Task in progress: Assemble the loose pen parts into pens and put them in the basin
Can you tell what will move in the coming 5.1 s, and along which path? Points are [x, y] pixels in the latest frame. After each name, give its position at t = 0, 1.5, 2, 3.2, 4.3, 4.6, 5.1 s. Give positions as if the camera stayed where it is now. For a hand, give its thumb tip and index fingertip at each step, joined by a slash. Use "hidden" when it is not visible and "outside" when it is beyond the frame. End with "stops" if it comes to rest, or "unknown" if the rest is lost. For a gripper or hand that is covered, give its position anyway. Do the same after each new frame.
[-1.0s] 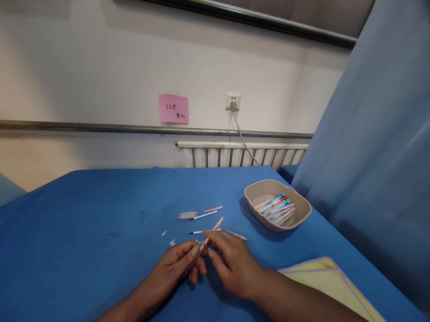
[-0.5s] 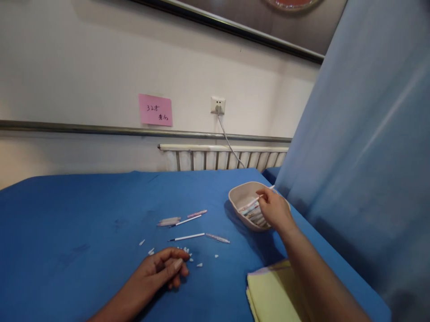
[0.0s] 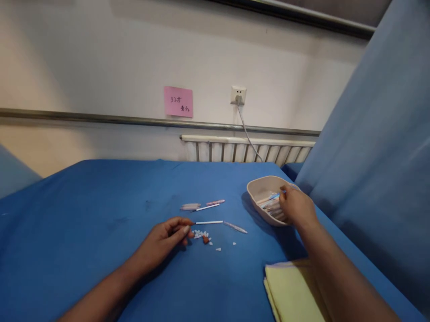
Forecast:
white pen refill: [208, 223] [208, 223] [208, 223] [214, 219] [207, 243] [205, 230] [197, 218]
translucent pen grip section: [190, 207] [192, 219] [190, 220] [191, 222] [200, 246] [197, 236] [191, 229]
left hand: [192, 227]/[195, 227] [191, 218]/[196, 214] [191, 220]/[191, 220] [192, 222]/[196, 222] [206, 248]/[214, 245] [203, 235]/[207, 236] [197, 225]/[199, 225]
right hand: [281, 193]/[279, 190] [217, 254]/[211, 253] [223, 244]/[219, 244] [232, 222]/[229, 225] [222, 236]/[223, 239] [224, 230]/[222, 228] [236, 226]/[236, 227]

